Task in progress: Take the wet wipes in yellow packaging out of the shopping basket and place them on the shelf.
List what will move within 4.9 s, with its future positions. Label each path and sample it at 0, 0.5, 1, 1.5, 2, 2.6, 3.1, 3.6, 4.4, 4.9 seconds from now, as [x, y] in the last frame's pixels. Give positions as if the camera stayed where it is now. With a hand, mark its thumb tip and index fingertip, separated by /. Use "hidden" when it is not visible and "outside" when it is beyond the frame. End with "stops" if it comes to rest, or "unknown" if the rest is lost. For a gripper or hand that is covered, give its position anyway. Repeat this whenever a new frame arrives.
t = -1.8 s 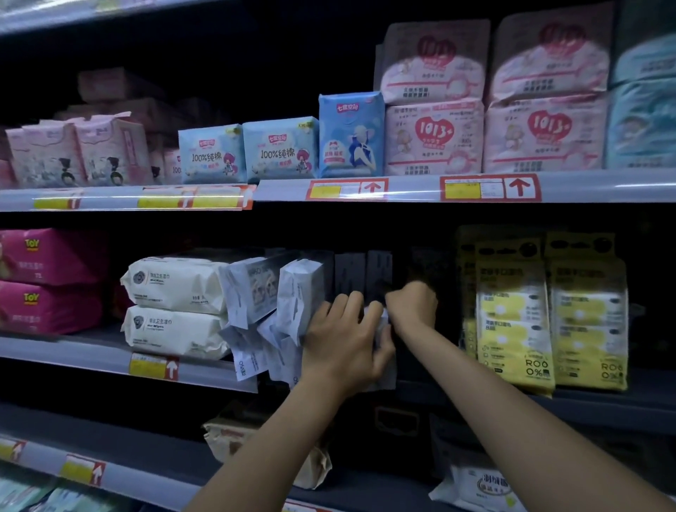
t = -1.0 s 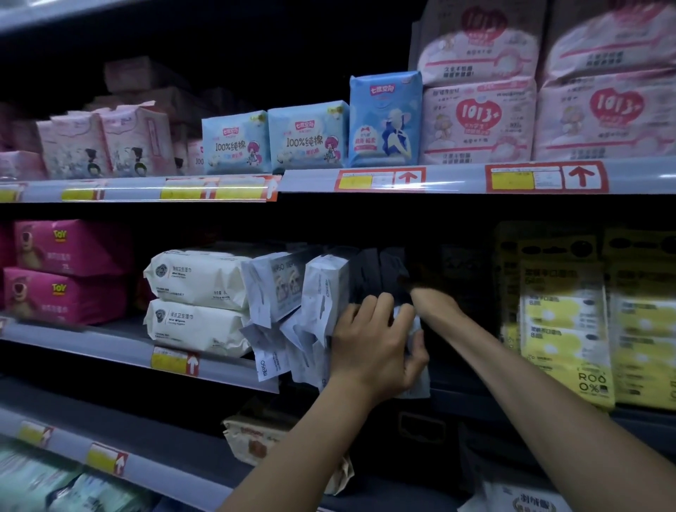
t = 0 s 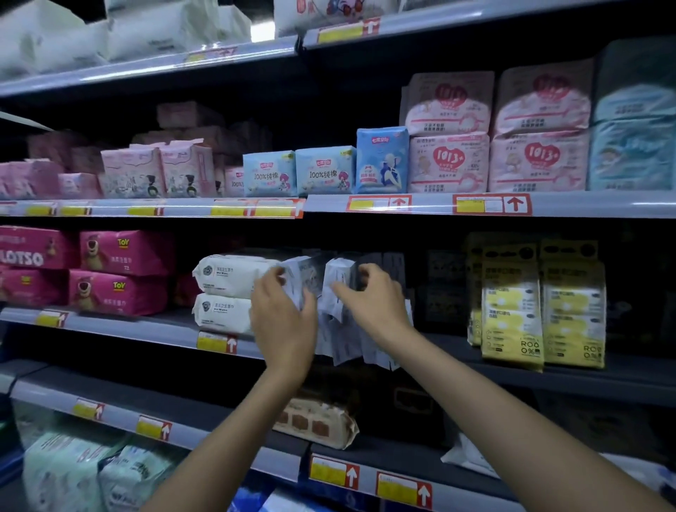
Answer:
pale blue wet wipe pack: [338, 285] [336, 278] [318, 275] [315, 278] [317, 283] [317, 283] [317, 283] [319, 281] [316, 281] [328, 276]
pale blue wet wipe pack: [327, 336] [327, 336] [327, 336] [327, 336] [327, 336] [327, 336] [311, 328] [320, 328] [312, 327] [312, 327]
pale blue wet wipe pack: [372, 348] [372, 348] [372, 348] [372, 348] [372, 348] [372, 348] [372, 348] [372, 348] [372, 348] [371, 314]
pale blue wet wipe pack: [399, 329] [399, 329] [399, 329] [399, 329] [399, 325] [399, 320] [400, 330] [400, 330] [400, 330] [394, 313]
left hand: [305, 290]/[283, 275] [308, 285]/[286, 283] [296, 283]/[278, 288] [292, 293]/[282, 285] [297, 321]/[271, 300] [300, 322]/[284, 331] [290, 333]/[286, 334] [281, 320]/[288, 317] [286, 323]/[268, 306] [353, 299]/[326, 263]
right hand: [334, 281]/[351, 275] [321, 290]/[338, 256] [304, 281]/[322, 251] [306, 293]/[333, 257] [355, 298]/[365, 282] [365, 347]/[418, 298] [320, 356]/[325, 344] [328, 333]/[329, 319] [315, 329]/[327, 322] [361, 320]/[393, 293]

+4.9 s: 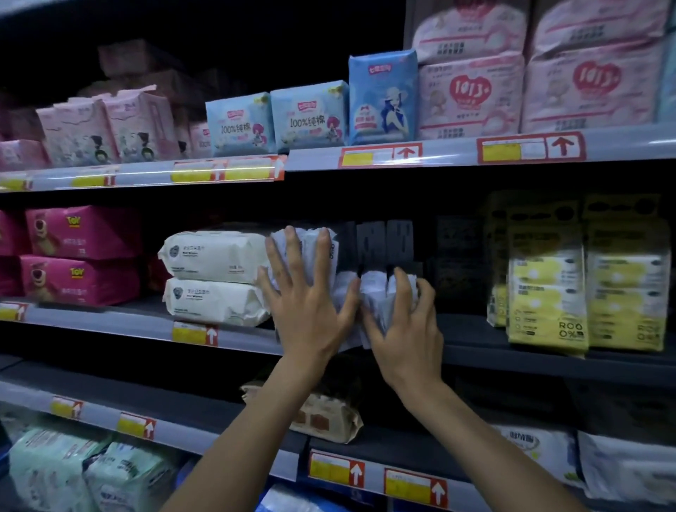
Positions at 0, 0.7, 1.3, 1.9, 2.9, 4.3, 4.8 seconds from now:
pale blue wet wipe pack: [346, 296] [344, 299] [340, 296] hidden [341, 310] stops
pale blue wet wipe pack: [374, 296] [365, 295] [367, 301] hidden [370, 318] stops
pale blue wet wipe pack: [402, 293] [387, 297] [390, 296] [400, 303] stops
yellow wet wipe pack: [546, 277] [546, 277] [546, 277] [546, 277] [554, 269] [544, 260] [541, 264]
left hand: [352, 278]/[316, 235] [341, 277]/[309, 236] [366, 313]/[330, 248] [449, 304]/[419, 243] [563, 334]/[528, 252] [542, 323]/[543, 262] [435, 265]/[427, 231]
right hand: [362, 303]/[399, 269] [347, 308]/[395, 273] [365, 316]/[397, 301] [470, 324]/[479, 284] [618, 337]/[649, 269] [634, 327]/[607, 263] [473, 268]/[470, 233]

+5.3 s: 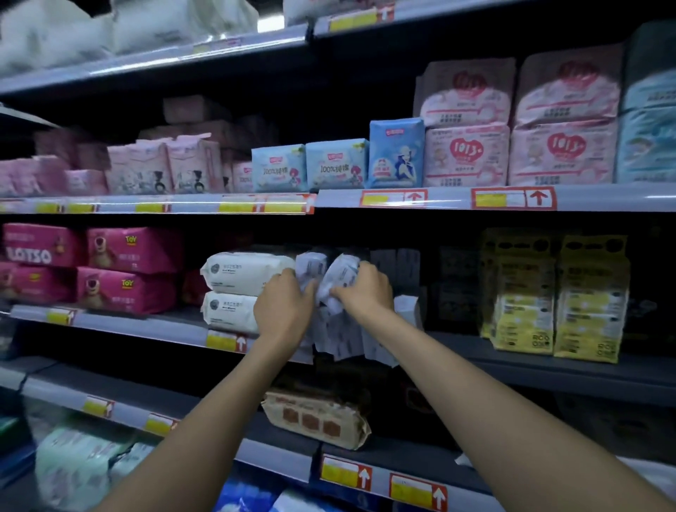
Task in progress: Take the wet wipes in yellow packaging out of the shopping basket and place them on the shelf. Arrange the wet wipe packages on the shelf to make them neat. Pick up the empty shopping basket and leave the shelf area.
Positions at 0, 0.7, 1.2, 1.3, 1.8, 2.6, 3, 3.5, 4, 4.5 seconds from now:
pale blue wet wipe pack: [311, 269] [296, 276] [295, 274] [295, 274] [295, 274] [295, 274] [295, 274] [295, 274] [295, 274] hidden
pale blue wet wipe pack: [340, 279] [325, 278] [328, 275] [328, 275] [328, 275] [328, 275] [328, 275] [328, 275] [328, 275] hidden
left hand: [313, 277]/[297, 290] [299, 308]/[285, 276] [390, 372]/[359, 298] [414, 387]/[379, 304] outside/[423, 460] outside outside outside outside outside
right hand: [332, 290]/[347, 277] [323, 300]/[336, 274] [406, 375]/[439, 291] [434, 391]/[470, 298] outside/[573, 481] outside outside outside outside/[297, 495] outside/[15, 237]

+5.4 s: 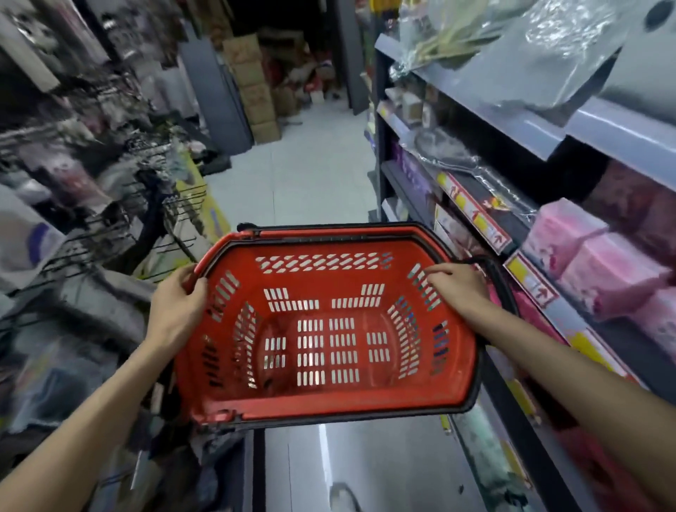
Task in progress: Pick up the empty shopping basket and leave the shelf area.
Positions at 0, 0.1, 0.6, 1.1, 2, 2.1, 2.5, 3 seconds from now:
red shopping basket: [325, 325] [317, 303] [285, 219] [286, 182] [276, 151] [278, 152] [292, 181] [303, 210]
left hand: [206, 279]/[208, 272] [208, 257]/[208, 250] [206, 179]/[206, 176] [223, 151]/[222, 148] [233, 133]/[233, 133] [237, 135]/[237, 135] [259, 168]/[258, 171] [274, 200]/[270, 203]
right hand: [426, 276]/[418, 273] [412, 257]/[404, 253] [349, 180]/[345, 179] [334, 141]/[334, 148] [313, 129]/[313, 132] [311, 128]/[311, 132] [320, 164]/[320, 166] [324, 194]/[324, 195]

